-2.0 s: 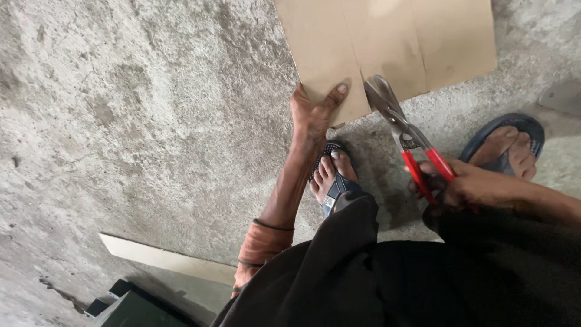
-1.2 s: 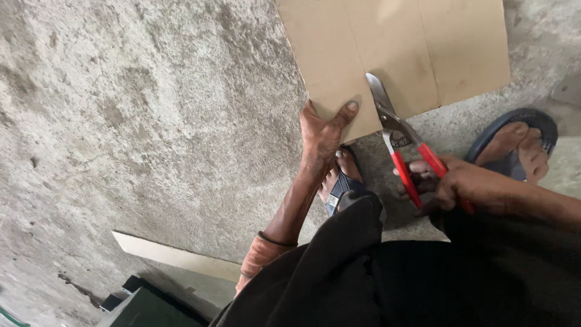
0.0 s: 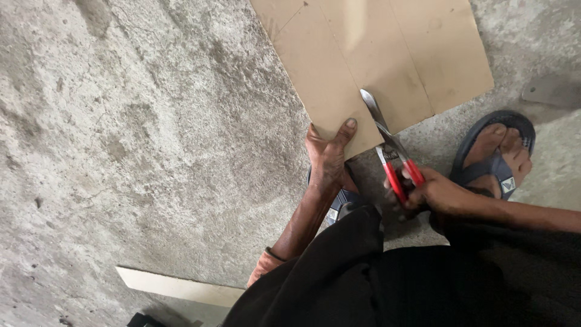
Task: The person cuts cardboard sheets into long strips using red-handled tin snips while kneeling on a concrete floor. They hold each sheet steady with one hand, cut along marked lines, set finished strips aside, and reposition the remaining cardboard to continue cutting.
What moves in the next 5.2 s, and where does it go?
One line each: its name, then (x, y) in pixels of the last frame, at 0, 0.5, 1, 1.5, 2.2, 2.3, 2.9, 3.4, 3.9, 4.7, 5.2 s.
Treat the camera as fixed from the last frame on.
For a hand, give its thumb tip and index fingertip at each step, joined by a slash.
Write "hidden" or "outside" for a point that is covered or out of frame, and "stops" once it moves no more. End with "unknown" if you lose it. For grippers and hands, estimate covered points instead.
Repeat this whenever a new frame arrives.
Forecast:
red-handled tin snips: (389, 143) (387, 138) (387, 142) (385, 134) (389, 126) (394, 124) (409, 109) (395, 112) (392, 120) (385, 112) (375, 101)
large marked cardboard sheet: (377, 62) (377, 55) (377, 60) (380, 55) (368, 42) (363, 33) (375, 10) (369, 30) (360, 25) (357, 20) (355, 20)
left hand: (354, 121)/(342, 109) (351, 112)/(339, 103) (352, 122)/(340, 109) (354, 114)/(340, 104) (352, 108)/(339, 103) (351, 104)/(341, 98) (347, 80)/(354, 86) (336, 94)/(344, 98) (332, 94)/(336, 95) (332, 100)/(334, 95) (330, 103)/(331, 103)
right hand: (414, 207)/(390, 187) (411, 201)/(384, 179) (398, 194)/(380, 183) (389, 187)/(389, 178) (408, 177)/(389, 163) (412, 175)/(392, 162) (436, 162)/(402, 146) (408, 163)/(378, 147) (389, 164)/(383, 156) (398, 164)/(379, 155) (391, 145)/(367, 132)

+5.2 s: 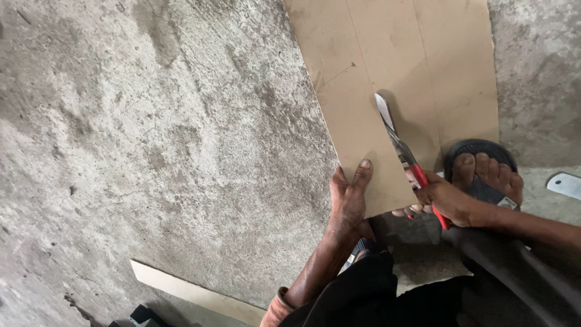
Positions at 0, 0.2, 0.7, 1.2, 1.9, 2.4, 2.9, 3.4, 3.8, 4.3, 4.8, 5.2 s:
red-handled tin snips: (406, 156) (403, 157) (401, 152) (400, 149) (399, 144) (388, 135) (376, 145) (377, 130) (371, 114) (376, 101) (376, 93) (372, 80)
large marked cardboard sheet: (401, 93) (400, 95) (408, 109) (406, 108) (406, 102) (398, 88) (388, 71) (395, 85) (395, 79) (397, 75) (396, 70) (397, 68)
left hand: (367, 161)/(366, 157) (368, 162)/(368, 156) (369, 165)/(365, 157) (369, 165)/(369, 156) (367, 166)/(366, 161) (354, 92)/(333, 91) (355, 100)/(332, 102) (355, 100)/(335, 99) (358, 95)/(342, 87) (358, 93)/(339, 86) (359, 88)/(343, 84) (359, 87)/(340, 82)
right hand: (415, 201)/(394, 183) (406, 199)/(392, 189) (396, 190)/(388, 184) (393, 188)/(388, 191) (407, 190)/(398, 174) (398, 181)/(389, 166) (372, 181)/(365, 175) (372, 169)/(363, 159) (383, 150)/(370, 143) (377, 138)/(367, 133) (381, 127)/(368, 121) (361, 114)/(351, 115)

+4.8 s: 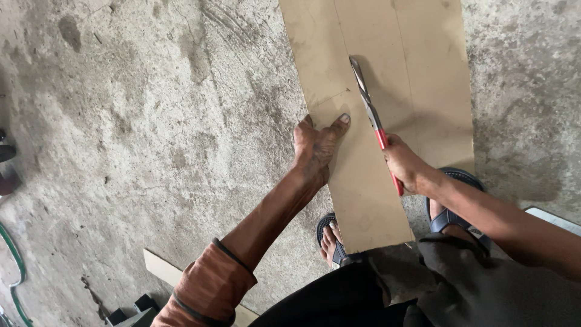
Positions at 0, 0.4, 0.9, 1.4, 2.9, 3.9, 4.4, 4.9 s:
red-handled tin snips: (375, 122) (370, 110) (368, 95) (372, 91) (354, 47) (347, 37) (345, 42) (391, 146)
large marked cardboard sheet: (383, 104) (383, 103) (385, 102) (383, 100) (377, 102) (374, 105) (367, 62) (380, 62)
left hand: (350, 116)/(340, 112) (349, 116)/(337, 110) (349, 113)/(334, 108) (349, 113)/(336, 108) (343, 113)/(334, 104) (338, 114)/(328, 108) (331, 103)/(328, 100) (336, 84)/(333, 86)
right hand: (377, 152)/(366, 146) (358, 139)/(351, 139) (359, 125)/(350, 126) (371, 129)/(371, 120) (357, 84)/(361, 84) (348, 72)/(355, 75) (341, 63)/(338, 64) (397, 182)/(388, 159)

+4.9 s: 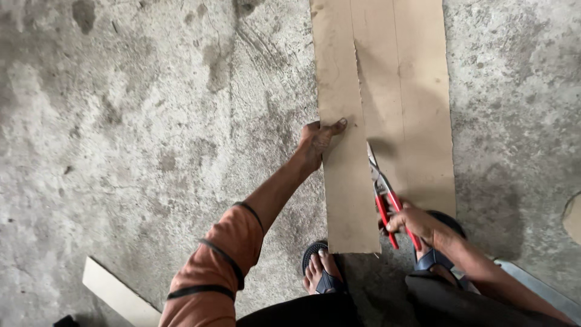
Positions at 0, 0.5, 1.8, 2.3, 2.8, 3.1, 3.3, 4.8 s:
red-handled tin snips: (382, 188) (533, 178) (539, 193) (530, 190) (539, 204) (501, 226) (485, 216) (462, 226)
large marked cardboard sheet: (386, 114) (440, 127) (488, 215) (488, 214) (476, 203) (467, 186) (460, 178) (467, 195)
left hand: (346, 124)/(340, 125) (385, 77)/(383, 78) (468, 235)/(464, 232) (443, 179)/(420, 182) (431, 201)/(419, 203) (423, 184)/(423, 185) (420, 185)/(420, 183) (415, 196)/(428, 203)
right hand: (385, 222)/(377, 200) (523, 228)/(521, 191) (534, 245)/(526, 204) (514, 243)/(502, 200) (544, 253)/(534, 226) (500, 251)/(505, 252) (484, 232)/(479, 235) (460, 254)/(471, 262)

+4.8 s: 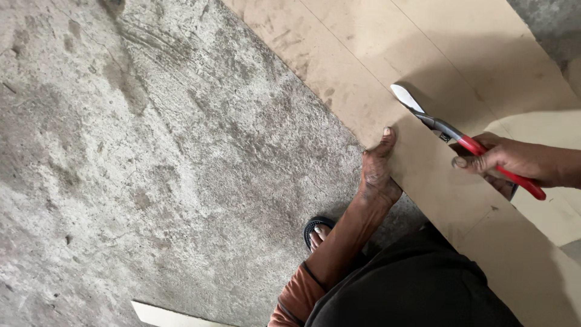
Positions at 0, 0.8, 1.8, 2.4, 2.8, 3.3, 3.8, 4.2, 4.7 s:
red-handled tin snips: (454, 135) (450, 145) (440, 127) (444, 102) (443, 87) (446, 80) (444, 70) (420, 66) (418, 68)
large marked cardboard sheet: (445, 104) (447, 117) (454, 131) (450, 101) (448, 88) (444, 89) (437, 81) (429, 78) (416, 70)
left hand: (388, 129)/(407, 129) (389, 132)/(403, 133) (389, 128)/(408, 131) (389, 114)/(397, 113) (378, 87)/(381, 86) stops
right hand: (459, 166)/(474, 168) (465, 193)/(475, 180) (461, 173)/(466, 155) (469, 144)/(450, 135) (477, 132)/(457, 130) (482, 121)/(457, 101) (485, 111)/(469, 105) (447, 110)/(438, 104) (437, 103)/(421, 95)

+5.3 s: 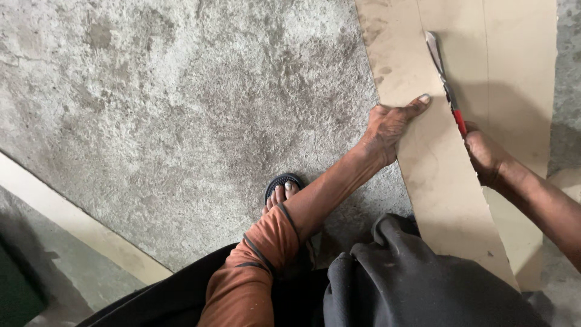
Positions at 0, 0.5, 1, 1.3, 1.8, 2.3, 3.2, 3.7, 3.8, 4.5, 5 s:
red-handled tin snips: (452, 102) (455, 97) (451, 98) (433, 87) (428, 80) (419, 78) (381, 67) (369, 75) (376, 77) (465, 85) (460, 92)
large marked cardboard sheet: (468, 109) (470, 109) (461, 92) (449, 62) (440, 71) (429, 66) outside outside outside (454, 58) (444, 52)
left hand: (427, 101)/(428, 107) (418, 55)/(415, 69) (415, 56)/(414, 64) (407, 55)/(406, 62) (401, 60)/(400, 60) (395, 62)/(392, 62) (448, 136)/(496, 74) unknown
right hand: (440, 146)/(427, 139) (460, 147)/(446, 133) (455, 143)/(439, 128) (427, 131)/(428, 137) (431, 115)/(440, 117) (417, 114)/(411, 116) (383, 98)/(384, 103) (380, 111)/(381, 122) (385, 117)/(387, 129) (453, 123)/(441, 119) (464, 133)/(443, 119)

